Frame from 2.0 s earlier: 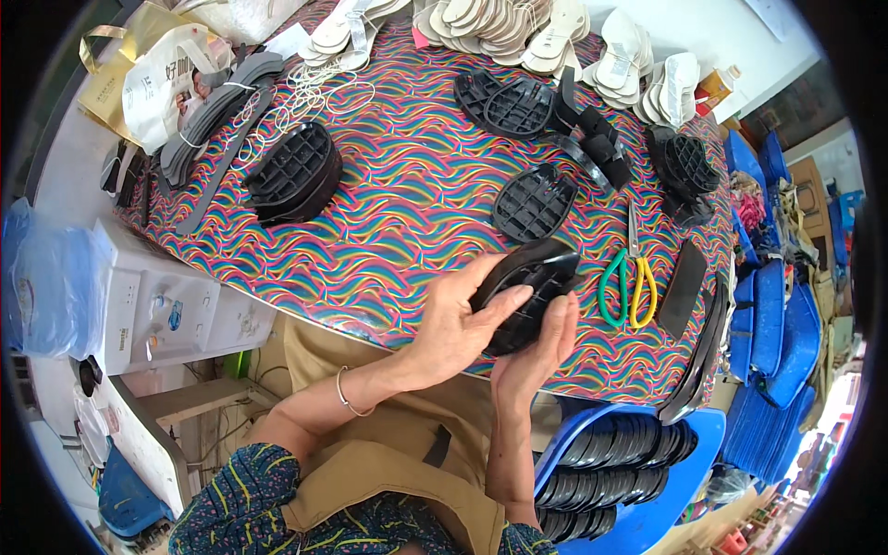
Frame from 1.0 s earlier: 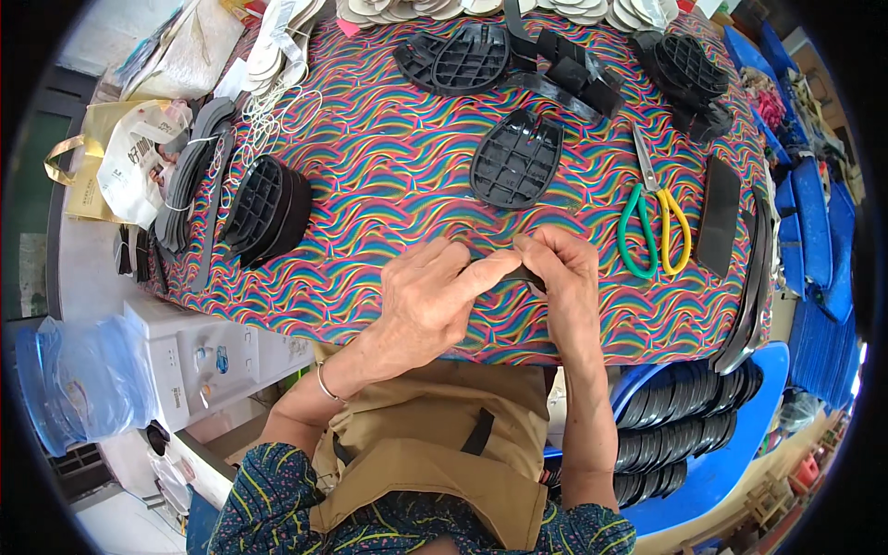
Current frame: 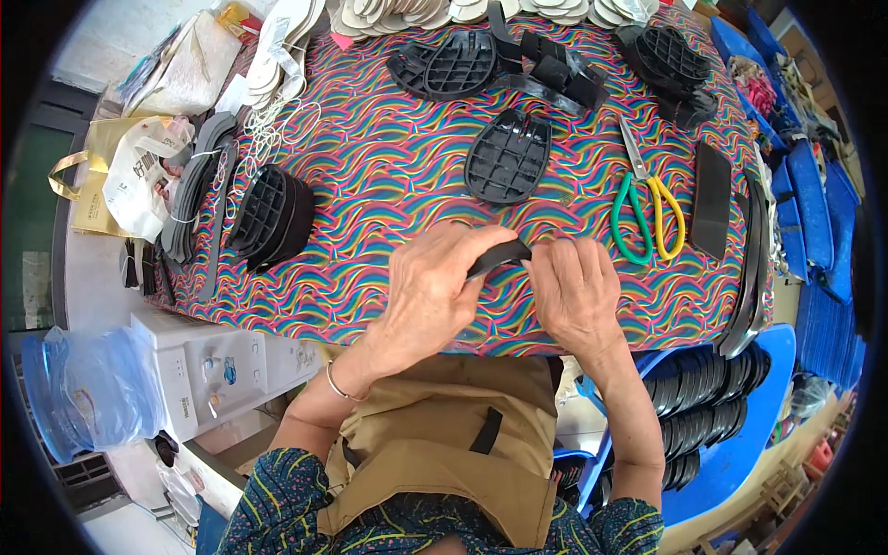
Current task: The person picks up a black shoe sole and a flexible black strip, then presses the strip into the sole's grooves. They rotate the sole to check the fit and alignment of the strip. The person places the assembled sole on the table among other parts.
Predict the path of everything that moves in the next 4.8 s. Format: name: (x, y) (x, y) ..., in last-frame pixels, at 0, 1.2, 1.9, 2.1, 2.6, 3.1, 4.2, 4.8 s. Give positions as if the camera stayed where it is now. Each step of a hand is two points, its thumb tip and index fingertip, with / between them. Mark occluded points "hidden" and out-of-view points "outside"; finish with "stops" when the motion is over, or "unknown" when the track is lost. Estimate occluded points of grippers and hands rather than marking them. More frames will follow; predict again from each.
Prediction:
black plastic heel sole: (499, 261) (494, 308) (533, 278) (507, 289) (500, 297) (489, 308) (504, 331) (528, 290)
flexible black strip: (499, 253) (524, 259) (542, 211) (522, 224) (509, 238) (500, 256) (512, 283) (567, 247)
left hand: (485, 264)/(505, 235) (466, 336)/(505, 331) (465, 277)/(493, 274) (451, 253)/(491, 249) (455, 254)/(484, 243) (455, 260)/(482, 272) (494, 316)/(520, 293) (519, 235)/(543, 224)
right hand: (531, 268)/(540, 250) (565, 261)/(517, 270) (596, 299)/(562, 283) (577, 309)/(549, 284) (573, 286)/(536, 272) (541, 267)/(523, 287) (549, 247)/(520, 283) (631, 278)/(566, 271)

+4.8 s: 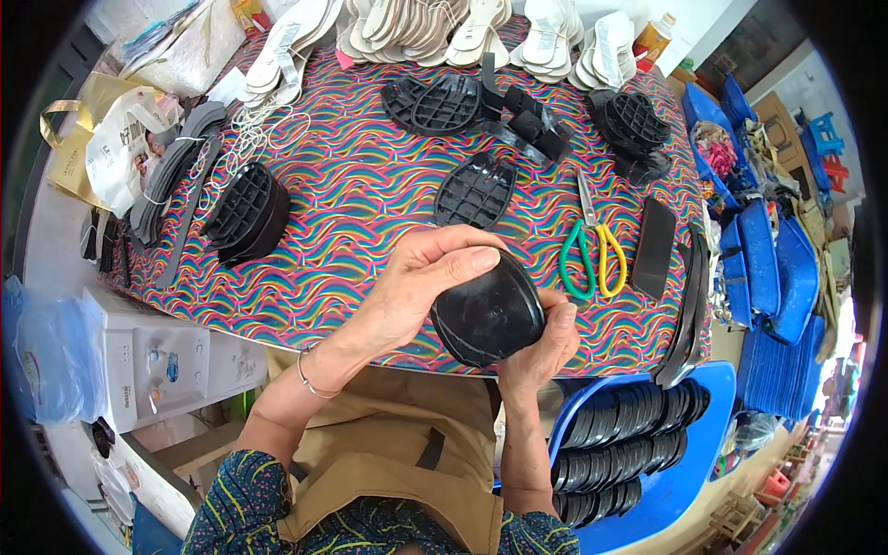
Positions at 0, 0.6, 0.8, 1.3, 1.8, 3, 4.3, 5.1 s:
black plastic heel sole: (486, 308) (488, 299) (481, 299) (458, 284) (419, 290) (430, 336) (437, 324) (436, 339)
flexible black strip: (523, 273) (534, 284) (527, 285) (478, 278) (380, 281) (461, 323) (466, 303) (455, 324)
left hand: (485, 258)/(505, 252) (517, 259)/(529, 258) (515, 253)/(525, 256) (455, 218)/(479, 251) (423, 211)/(480, 263) (432, 265)/(447, 271) (428, 259)/(434, 278) (435, 343)/(433, 279)
right hand: (577, 304)/(519, 297) (559, 306)/(521, 287) (542, 315)/(516, 290) (457, 337)/(477, 306) (429, 337)/(423, 318) (473, 339)/(447, 317) (480, 339)/(475, 323) (486, 351)/(485, 328)

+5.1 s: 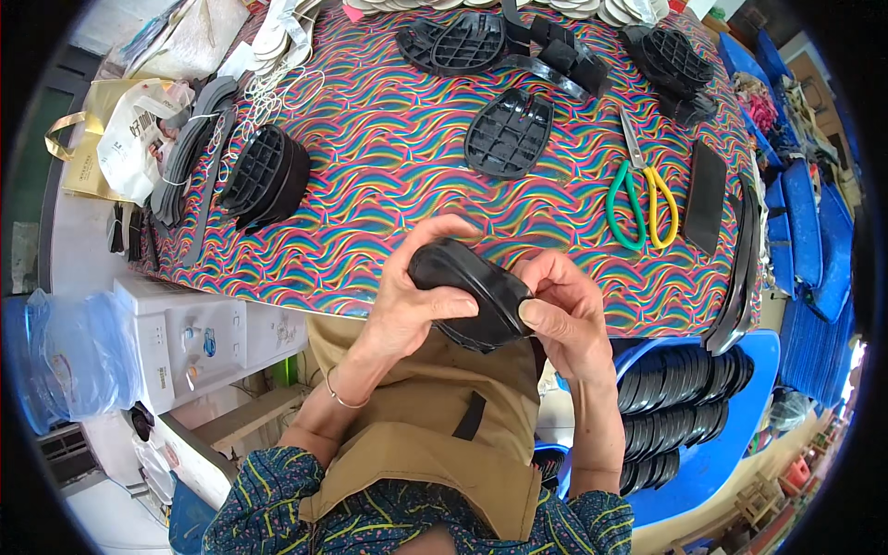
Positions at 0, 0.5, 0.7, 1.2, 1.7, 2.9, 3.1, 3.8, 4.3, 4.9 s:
black plastic heel sole: (469, 296) (471, 292) (472, 297) (469, 297) (471, 306) (441, 347) (435, 345) (450, 356) (444, 348) (452, 343)
flexible black strip: (491, 277) (503, 269) (505, 274) (503, 275) (508, 285) (487, 334) (497, 343) (525, 345) (525, 357) (505, 349)
left hand: (467, 300)/(465, 227) (471, 280)/(471, 219) (478, 291)/(481, 227) (481, 299)/(482, 224) (489, 315)/(491, 247) (467, 385)/(479, 319) (460, 375)/(475, 310) (472, 384)/(495, 328) (465, 368)/(496, 329) (477, 363)/(486, 314)
right hand: (526, 308)/(525, 282) (532, 328)/(526, 306) (537, 337)/(531, 317) (537, 331)/(533, 323) (530, 355)/(537, 373) (539, 327)/(536, 306) (550, 324)/(560, 283) (571, 324)/(561, 323) (582, 351)/(569, 354) (528, 367)/(525, 364)

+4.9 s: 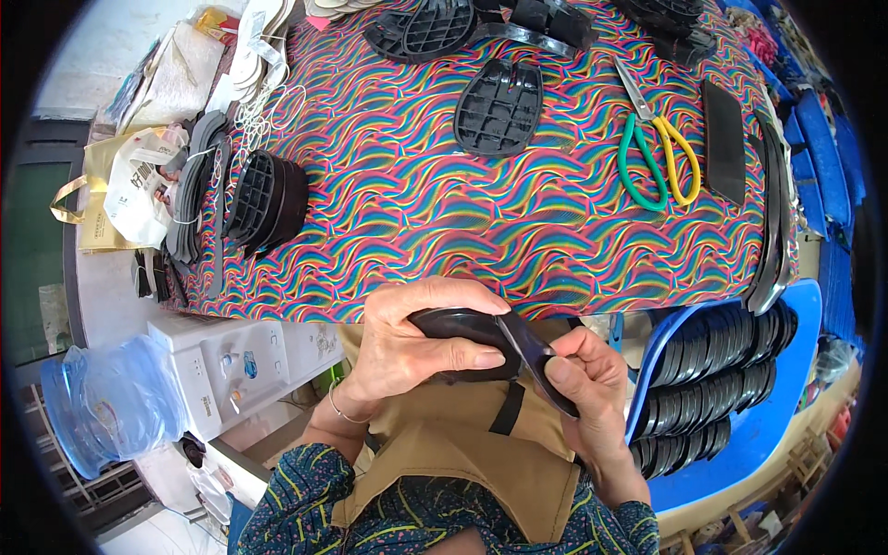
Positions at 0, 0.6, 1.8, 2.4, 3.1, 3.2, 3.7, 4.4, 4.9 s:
black plastic heel sole: (465, 343) (475, 327) (479, 294) (474, 290) (473, 297) (473, 303) (504, 336) (482, 278) (503, 243)
flexible black strip: (524, 341) (522, 311) (523, 274) (512, 264) (510, 257) (512, 263) (504, 304) (468, 224) (482, 178)
left hand: (495, 361)/(497, 307) (495, 325)/(484, 261) (465, 261)/(452, 208) (462, 259)/(447, 202) (498, 293)/(464, 235) (502, 302)/(472, 240) (525, 354)/(513, 270) (478, 301)/(498, 170) (405, 191)/(489, 172)
right hand: (551, 358)/(551, 353) (545, 333)/(543, 320) (539, 325)/(547, 289) (532, 329)/(545, 305) (539, 319)/(551, 296) (534, 320)/(549, 308) (561, 273)/(549, 292) (513, 305)/(483, 282) (535, 270)/(558, 234)

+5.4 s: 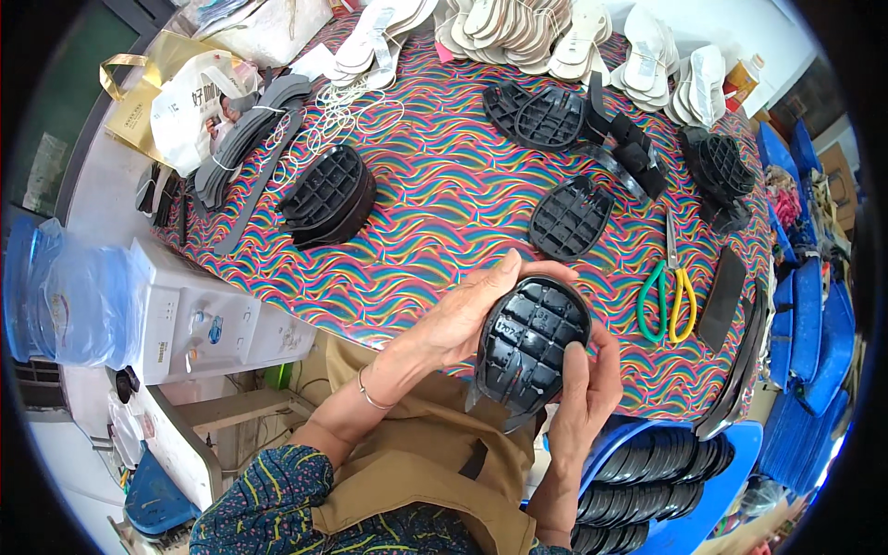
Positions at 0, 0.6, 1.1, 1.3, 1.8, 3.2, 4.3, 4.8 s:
black plastic heel sole: (531, 344) (541, 342) (550, 349) (555, 342) (565, 339) (570, 333) (549, 340) (559, 337)
flexible black strip: (552, 279) (563, 277) (571, 284) (577, 279) (588, 278) (588, 272) (572, 280) (581, 280)
left hand: (510, 243)/(566, 271) (523, 291)/(544, 283) (541, 299)/(544, 285) (528, 295)/(545, 284) (535, 307)/(544, 285) (530, 364)/(548, 275) (541, 289)/(530, 310) (523, 328)/(544, 276)
right hand: (578, 346)/(583, 321) (576, 348)/(597, 320) (588, 352)/(603, 323) (600, 344)/(608, 315) (601, 350)/(617, 320) (607, 336)/(619, 308) (580, 346)/(596, 314) (594, 339)/(607, 310)

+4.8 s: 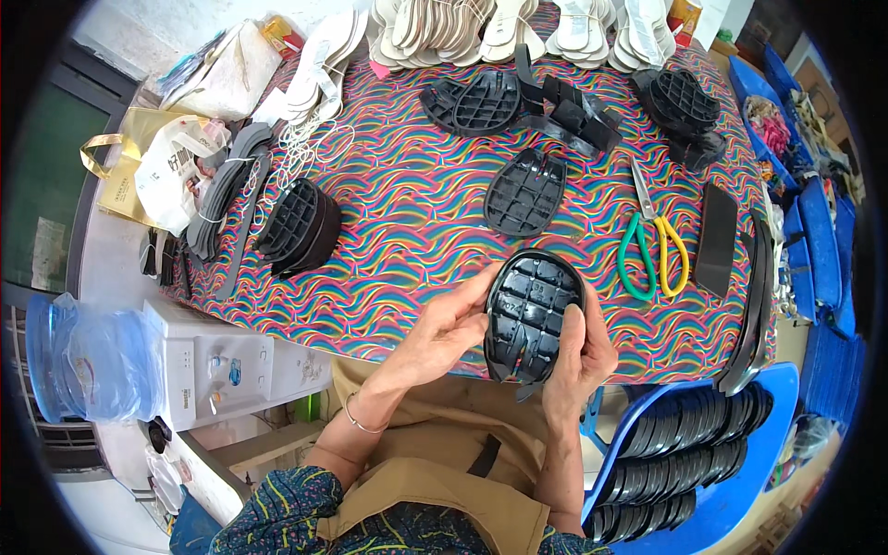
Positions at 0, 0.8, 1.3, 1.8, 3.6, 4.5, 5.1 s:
black plastic heel sole: (533, 315) (548, 307) (551, 307) (540, 314) (501, 358) (487, 308) (466, 281)
flexible black strip: (544, 253) (561, 243) (563, 242) (551, 250) (512, 292) (477, 262) (450, 236)
left hand: (492, 313)/(505, 257) (498, 301)/(514, 265) (504, 323)/(512, 265) (499, 289)/(501, 275) (513, 330)/(537, 290) (489, 283)/(484, 237) (456, 257)/(439, 212)
right hand: (572, 311)/(581, 277) (584, 311)/(601, 276) (585, 313)/(606, 280) (579, 315)/(588, 282) (544, 307)/(557, 314) (529, 333)/(527, 317) (533, 326)/(520, 342)

